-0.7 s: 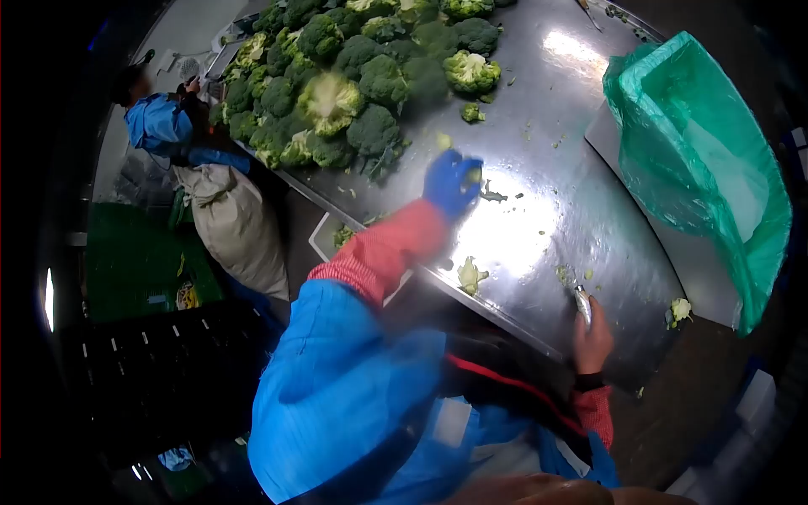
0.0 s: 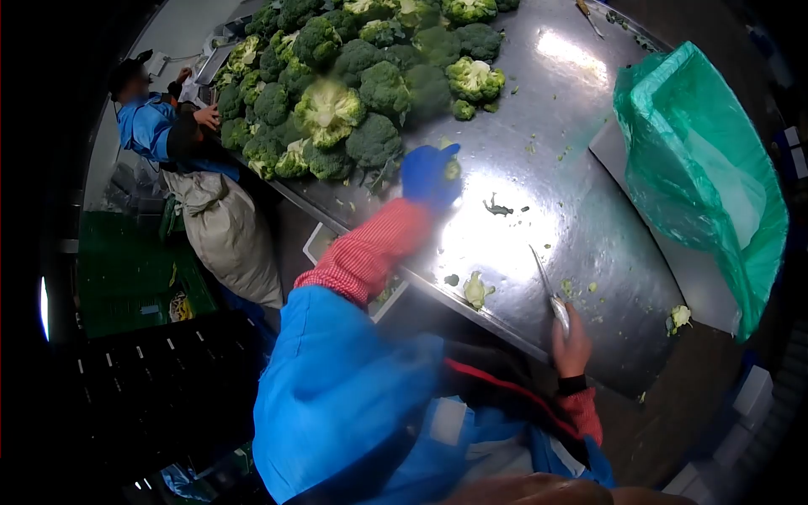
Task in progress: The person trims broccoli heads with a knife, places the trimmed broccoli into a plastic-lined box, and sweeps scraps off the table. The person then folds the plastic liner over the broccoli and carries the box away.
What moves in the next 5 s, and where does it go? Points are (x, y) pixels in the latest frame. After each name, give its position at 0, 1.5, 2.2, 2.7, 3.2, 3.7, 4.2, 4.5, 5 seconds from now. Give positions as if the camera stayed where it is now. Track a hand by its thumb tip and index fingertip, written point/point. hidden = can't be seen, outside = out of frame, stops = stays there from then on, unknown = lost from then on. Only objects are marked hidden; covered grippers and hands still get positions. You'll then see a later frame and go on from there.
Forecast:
white foam box: (682, 215) (682, 215) (682, 215) (682, 215) (717, 210) (735, 222) (807, 301) (733, 219) (731, 271)
green plastic liner: (704, 170) (704, 170) (704, 170) (704, 170) (710, 184) (714, 179) (752, 176) (717, 168) (719, 209)
silver knife: (554, 298) (520, 285) hidden hidden hidden hidden hidden hidden hidden
small broccoli floret: (463, 110) (444, 189) hidden hidden hidden hidden hidden hidden hidden
left hand: (453, 173)/(454, 156) (444, 184)/(438, 169) (398, 206)/(387, 177) (697, 286)/(726, 275) (618, 82)/(592, 73) (639, 62)/(626, 55) unknown
right hand: (559, 322)/(569, 305) (521, 299)/(530, 278) (490, 308)/(488, 303) (665, 325)/(679, 319) (741, 330)/(728, 323) (797, 276)/(799, 270) unknown

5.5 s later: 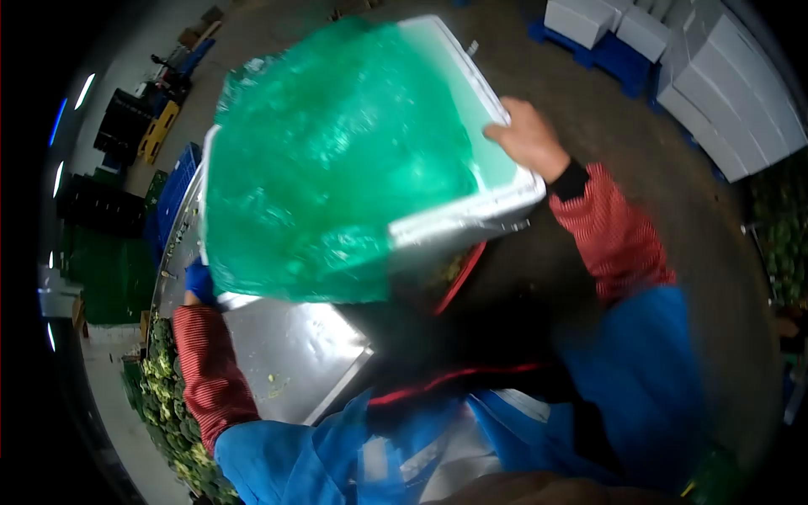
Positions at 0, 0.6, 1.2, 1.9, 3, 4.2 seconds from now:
white foam box: (372, 170) (510, 147) (458, 22) outside outside outside
green plastic liner: (341, 164) (501, 130) (453, 23) outside outside outside
left hand: (213, 258)/(218, 251) (403, 174)/(392, 175) (376, 49)/(365, 52) (339, 3)/(331, 7) outside outside
right hand: (488, 124)/(493, 116) (612, 133)/(613, 133) (540, 7)/(541, 7) outside outside outside

